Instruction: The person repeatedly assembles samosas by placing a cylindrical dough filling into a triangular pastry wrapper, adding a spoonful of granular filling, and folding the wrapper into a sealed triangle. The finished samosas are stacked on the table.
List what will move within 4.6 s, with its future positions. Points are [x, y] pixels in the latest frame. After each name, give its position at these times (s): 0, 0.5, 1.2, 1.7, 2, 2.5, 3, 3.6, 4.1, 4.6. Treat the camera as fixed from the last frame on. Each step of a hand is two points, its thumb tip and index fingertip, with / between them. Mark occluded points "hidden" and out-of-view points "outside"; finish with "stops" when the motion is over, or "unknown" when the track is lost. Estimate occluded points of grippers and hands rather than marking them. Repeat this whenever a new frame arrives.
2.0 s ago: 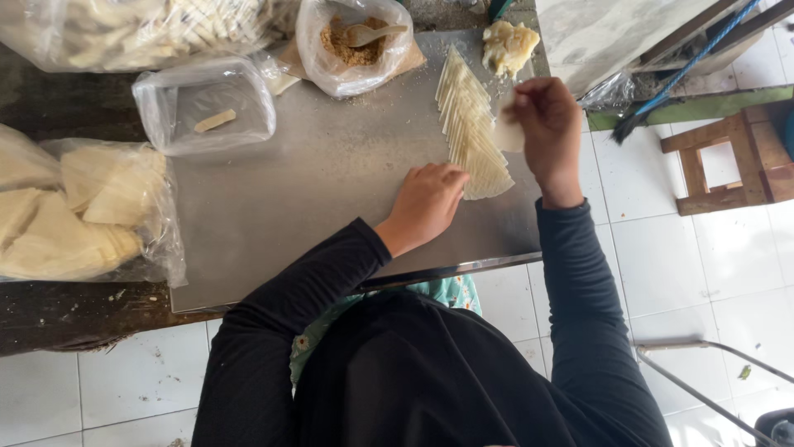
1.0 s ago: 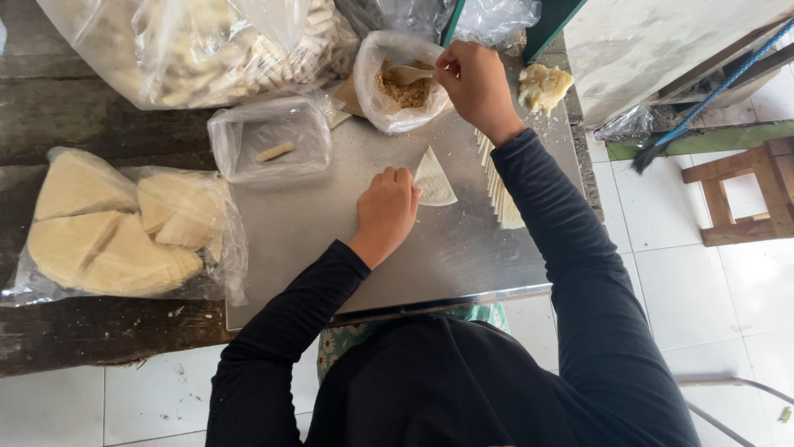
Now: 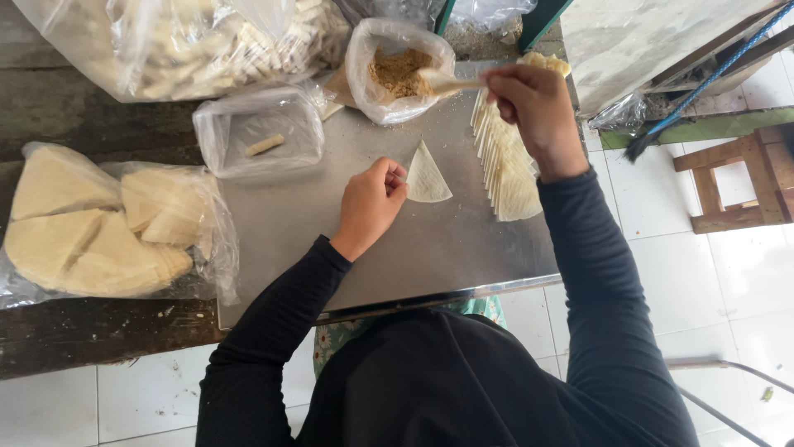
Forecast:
small plastic spoon: [449, 83] [442, 175] [441, 181] [444, 180] [429, 69] [401, 63] stops
left hand: [405, 186]/[399, 176] [404, 186]/[398, 172] [406, 188]/[398, 172] [407, 187]/[396, 173] [408, 189]/[405, 175] [418, 191]/[415, 187] [421, 196]/[419, 188] [422, 204]/[422, 188] [423, 195]/[418, 194] [420, 180]/[415, 184]
right hand: [499, 82]/[486, 79] [480, 185]/[473, 175] [490, 206]/[474, 193] [492, 196]/[479, 189] [472, 87]/[471, 83] [445, 190]/[453, 177] [446, 190]/[449, 181] [452, 192]/[450, 186] [436, 193]/[429, 181] [427, 182]/[429, 177]

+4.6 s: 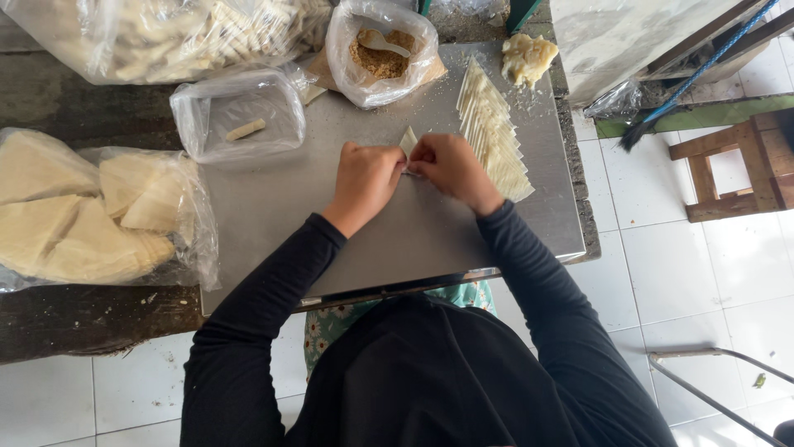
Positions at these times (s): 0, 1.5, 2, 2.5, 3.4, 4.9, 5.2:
triangular pastry wrapper: [409, 151] [407, 156] [410, 165] [411, 144] [282, 119] stops
triangular pastry wrapper: hidden hidden hidden hidden [498, 183] [417, 152] [417, 152]
small plastic spoon: [383, 43] [383, 43] [383, 43] [383, 43] [383, 43] [377, 40] [365, 31]
left hand: [405, 163]/[400, 168] [405, 162]/[400, 160] [400, 166]/[395, 153] [404, 130]/[400, 131] [418, 160]/[422, 149] [405, 163]/[387, 156] [403, 164]/[389, 161]
right hand: [412, 166]/[414, 161] [414, 163]/[419, 155] [419, 161]/[423, 151] [417, 97]/[425, 99] [497, 193]/[501, 187] [400, 45]/[406, 39] [388, 22]/[384, 18]

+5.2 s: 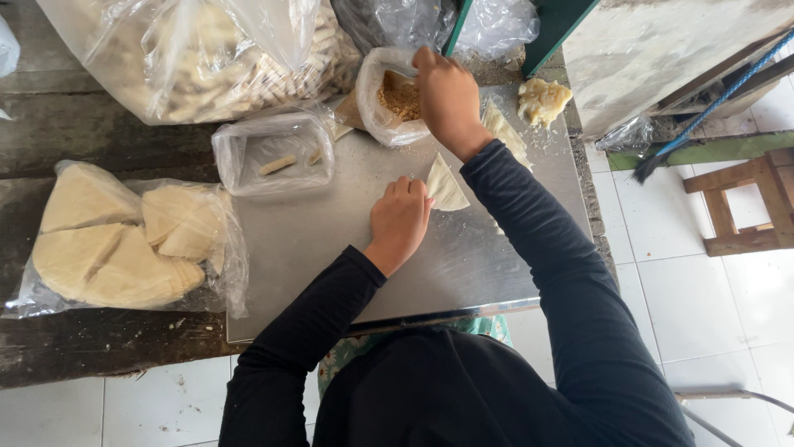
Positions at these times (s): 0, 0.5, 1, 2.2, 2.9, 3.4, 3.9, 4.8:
small plastic spoon: [401, 79] [416, 89] [459, 126] [483, 180] [408, 98] stops
left hand: [432, 201]/[420, 198] [434, 199]/[427, 191] [428, 200]/[424, 185] [425, 200]/[425, 186] [440, 204]/[434, 194] [440, 202]/[438, 201] stops
right hand: [423, 73]/[420, 69] [441, 78]/[436, 79] [512, 133]/[502, 127] [526, 204]/[523, 196] [472, 208]/[472, 192] [469, 208]/[476, 205] [451, 213]/[452, 201] [448, 200]/[447, 197]

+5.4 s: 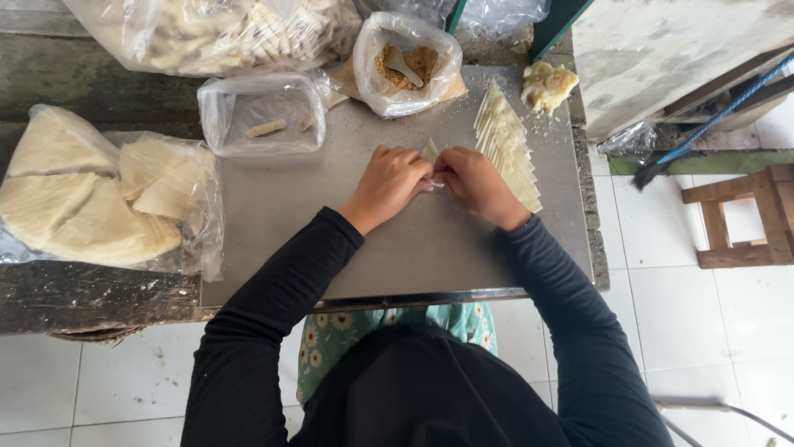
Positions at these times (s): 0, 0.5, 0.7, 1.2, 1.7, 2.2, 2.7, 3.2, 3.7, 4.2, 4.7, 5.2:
triangular pastry wrapper: [432, 166] [433, 166] [434, 168] [432, 172] [432, 165] [432, 160] [432, 169] [426, 144] [353, 138] [270, 132] stops
triangular pastry wrapper: hidden hidden hidden hidden hidden hidden hidden hidden hidden hidden [519, 202] [526, 160]
left hand: [433, 186]/[424, 178] [432, 179]/[428, 177] [430, 178]/[426, 175] [433, 187]/[423, 183] [431, 173]/[424, 171] [430, 166]/[421, 162] [426, 170]/[419, 166] [426, 118]/[418, 115] [322, 112]/[319, 122] [487, 225]/[498, 208] [494, 214]/[496, 206] [493, 199]/[502, 186]
right hand: [439, 176]/[442, 171] [438, 187]/[442, 178] [440, 180]/[441, 176] [441, 186]/[445, 179] [438, 173]/[444, 167] [437, 168]/[447, 164] [439, 171]/[443, 168] [433, 120]/[444, 118] [506, 147]/[501, 148] [512, 192]/[511, 185] [513, 196]/[513, 187] [524, 156]/[525, 154]

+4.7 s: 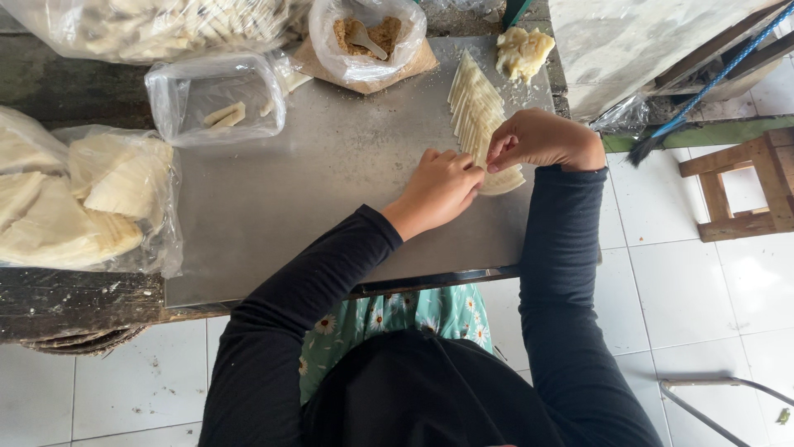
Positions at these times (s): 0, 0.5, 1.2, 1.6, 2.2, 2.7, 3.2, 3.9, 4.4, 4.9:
triangular pastry wrapper: [500, 178] [504, 133] [405, 142] [402, 138] [402, 138] [402, 138] [402, 138] [402, 138] [409, 145] [408, 145]
small plastic spoon: [367, 42] [367, 42] [367, 42] [354, 43] [364, 45] [375, 39] [387, 32] [409, 32] [435, 133] [417, 156]
plastic-lined tub of brown filling: [367, 35] [367, 35] [367, 35] [350, 39] [361, 43] [356, 46] [368, 47] stops
left hand: [473, 192]/[474, 183] [470, 175]/[478, 160] [385, 137]/[373, 122] [374, 111]/[347, 104] [340, 78]/[313, 75] [360, 110]/[316, 80] [399, 155]/[381, 144] [388, 145]/[381, 135] [389, 152]/[380, 135] [390, 152]/[381, 134]
right hand: [492, 171]/[492, 162] [500, 128]/[502, 125] [400, 131]/[398, 111] [368, 94]/[371, 52] [379, 60]/[385, 47] [339, 4]/outside outside [445, 3]/[440, 12] [468, 113]/[462, 117] [439, 166]/[436, 159]

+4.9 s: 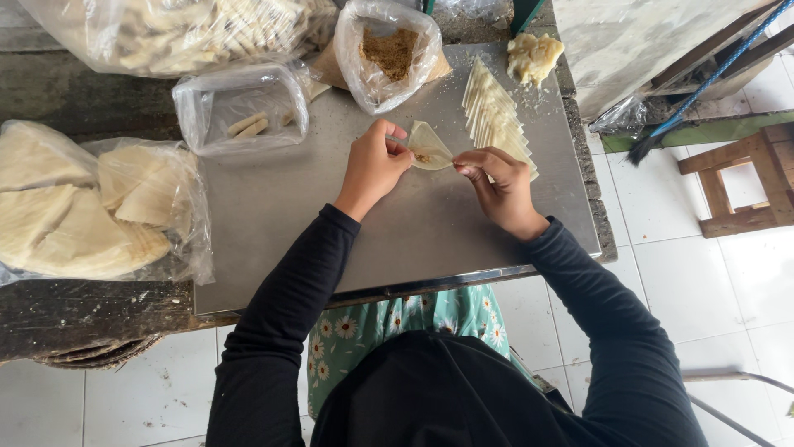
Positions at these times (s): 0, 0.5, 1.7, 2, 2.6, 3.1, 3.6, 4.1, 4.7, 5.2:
triangular pastry wrapper: [428, 148] [427, 150] [427, 141] [427, 141] [425, 135] [424, 130] [420, 131] [419, 130] [418, 127] [418, 134]
small plastic spoon: [437, 158] [461, 87] [378, 54] stops
left hand: [411, 155]/[401, 137] [406, 148]/[401, 137] [422, 152]/[415, 153] [422, 156]/[416, 152] [423, 157]/[417, 154] [421, 155]/[417, 151] [422, 164]/[414, 157] [419, 146]/[410, 146] [418, 151]/[411, 147] [422, 144]/[408, 140]
right hand: [463, 166]/[460, 160] [504, 103]/[497, 94] [443, 158]/[453, 144] [444, 157]/[455, 151] [431, 157]/[432, 147] [436, 154]/[428, 145] [433, 153]/[426, 145] [428, 143]/[426, 139] [429, 144]/[430, 139] [424, 149]/[429, 139]

